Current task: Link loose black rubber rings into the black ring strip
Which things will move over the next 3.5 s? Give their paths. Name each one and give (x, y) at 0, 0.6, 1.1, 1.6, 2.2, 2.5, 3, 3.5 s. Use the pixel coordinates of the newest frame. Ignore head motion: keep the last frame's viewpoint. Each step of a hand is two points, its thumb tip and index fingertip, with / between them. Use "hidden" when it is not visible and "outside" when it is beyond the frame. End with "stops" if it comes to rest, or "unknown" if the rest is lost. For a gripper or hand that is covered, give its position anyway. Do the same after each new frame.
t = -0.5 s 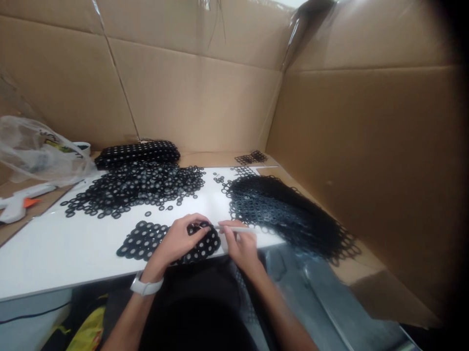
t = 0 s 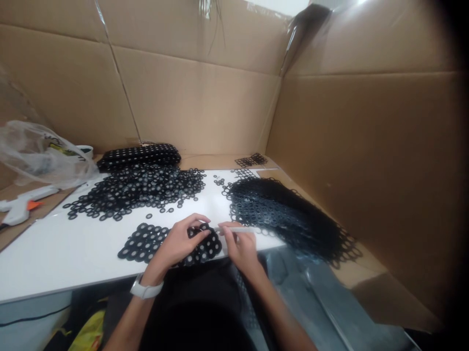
black rubber ring strip: (163, 244) (163, 243) (162, 243) (163, 243) (162, 243) (161, 243) (161, 242) (182, 240)
white pen-shaped tool: (236, 229) (233, 232) (229, 234) (227, 237) (236, 231) (238, 232) (232, 237) (238, 233)
left hand: (209, 229)/(210, 223) (208, 230)/(207, 221) (207, 230)/(206, 222) (206, 229)/(205, 223) (205, 227)/(203, 220) (205, 227)/(203, 221) (205, 227)/(207, 222) (163, 232)/(160, 225)
right hand: (225, 228)/(217, 231) (220, 230)/(213, 229) (218, 232)/(212, 229) (215, 233)/(210, 229) (227, 227)/(217, 225) (226, 224)/(221, 220) (218, 234)/(214, 230) (224, 227)/(221, 224)

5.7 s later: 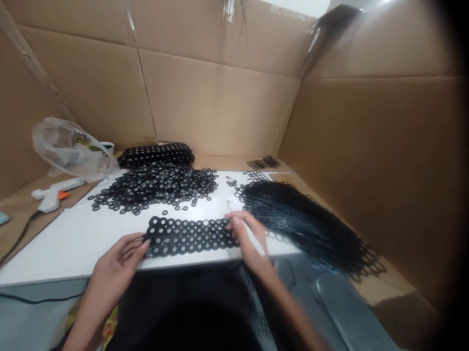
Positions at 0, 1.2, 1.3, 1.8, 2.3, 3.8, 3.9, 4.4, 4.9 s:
black rubber ring strip: (191, 237) (200, 232) (200, 233) (194, 236) (198, 234) (195, 235) stops
white pen-shaped tool: (248, 232) (172, 241) (171, 242) (191, 229) (187, 233) (194, 236) (190, 241) (195, 236) (194, 239)
left hand: (151, 243)/(143, 237) (150, 237)/(137, 234) (149, 237)/(136, 235) (152, 237)/(143, 231) (156, 234)/(150, 222) (152, 234)/(141, 226) (152, 235)/(140, 227) (151, 233)/(137, 229) (150, 233)/(136, 229)
right hand: (236, 217)/(227, 219) (165, 242)/(160, 252) (164, 243)/(158, 252) (183, 231)/(177, 241) (177, 233)/(171, 244) (182, 237)/(180, 249) stops

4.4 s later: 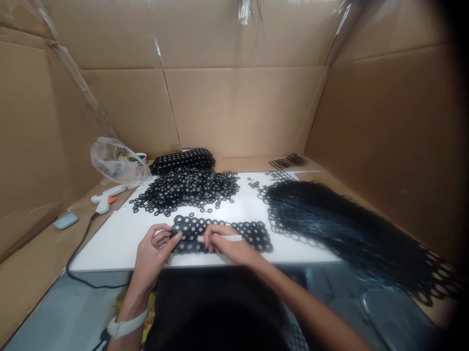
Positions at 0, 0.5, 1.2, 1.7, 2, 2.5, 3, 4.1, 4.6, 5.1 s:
white pen-shaped tool: (222, 238) (221, 241) (224, 237) (228, 236) (228, 235) (229, 235) (223, 244) (225, 238) (218, 248) (223, 240)
left hand: (182, 233)/(170, 230) (182, 233)/(169, 229) (182, 233)/(168, 230) (180, 234)/(167, 230) (179, 234)/(166, 229) (178, 234)/(164, 230) (177, 237)/(160, 232) (177, 234)/(161, 231) (176, 236)/(159, 234) (174, 235)/(178, 235)
right hand: (212, 239)/(207, 247) (211, 241)/(207, 249) (215, 237)/(209, 244) (219, 236)/(215, 243) (220, 236)/(216, 244) (221, 235)/(217, 243) (212, 243)/(208, 253) (215, 238)/(210, 245) (206, 242)/(198, 253) (207, 233)/(200, 237)

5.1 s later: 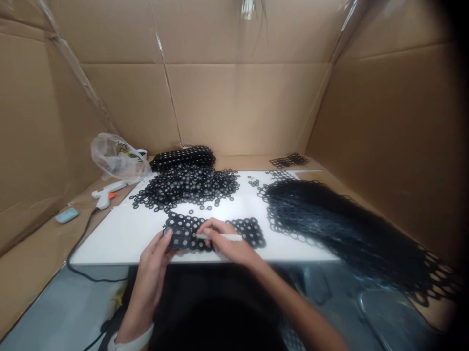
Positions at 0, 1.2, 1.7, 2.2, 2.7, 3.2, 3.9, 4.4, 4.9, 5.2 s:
black rubber ring strip: (213, 233) (210, 231) (209, 231) (208, 230) (207, 228) (206, 228) (209, 232) (207, 231) (204, 228) (200, 226)
white pen-shaped tool: (221, 237) (230, 231) (227, 232) (228, 234) (228, 235) (225, 237) (236, 237) (234, 238) (234, 237) (229, 240)
left hand: (173, 230)/(177, 231) (199, 232)/(194, 241) (199, 230)/(192, 239) unknown
right hand: (206, 229)/(199, 234) (213, 224)/(218, 237) (221, 231)/(217, 237) (221, 233)/(216, 237) (220, 233)/(217, 240) (217, 233)/(212, 241) (227, 231)/(225, 243) (226, 232)/(222, 242) (225, 232)/(222, 242) (219, 234)/(215, 243)

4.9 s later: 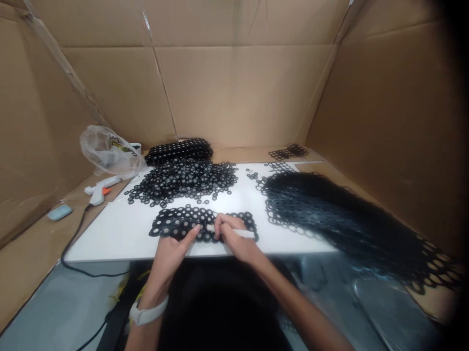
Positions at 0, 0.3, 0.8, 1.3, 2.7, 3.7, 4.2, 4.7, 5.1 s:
black rubber ring strip: (201, 222) (197, 220) (194, 223) (198, 223) (195, 220) (190, 220) (188, 220) (185, 221) (183, 221)
right hand: (222, 227)/(218, 237) (216, 229)/(212, 238) (222, 227)/(219, 235) (225, 224)/(226, 236) (221, 226)/(219, 236) (223, 227)/(221, 238) (232, 224)/(232, 233) (231, 225)/(230, 236) (227, 229)/(224, 238)

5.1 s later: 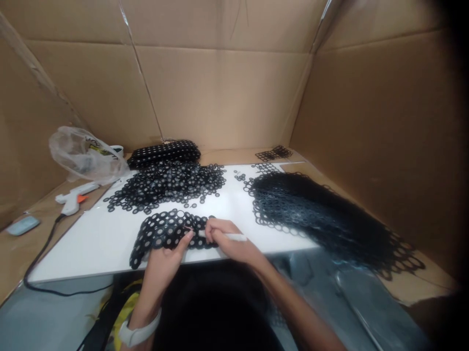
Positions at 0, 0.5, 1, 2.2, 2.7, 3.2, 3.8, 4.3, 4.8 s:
black rubber ring strip: (169, 227) (166, 228) (161, 229) (159, 229) (158, 228) (156, 227) (156, 230) (154, 232) (151, 233)
white pen-shaped tool: (224, 236) (221, 241) (220, 244) (224, 242) (216, 246) (231, 244) (224, 240) (218, 244) (224, 238)
left hand: (191, 230)/(183, 225) (190, 230)/(182, 224) (193, 232)/(190, 240) (190, 230)/(183, 227) unknown
right hand: (214, 232)/(212, 242) (213, 234)/(210, 244) (205, 236)/(198, 247) (214, 236)/(210, 247) (202, 238)/(198, 246) (216, 235)/(213, 247) (214, 233)/(211, 245) (207, 235)/(206, 247) (216, 231)/(213, 243)

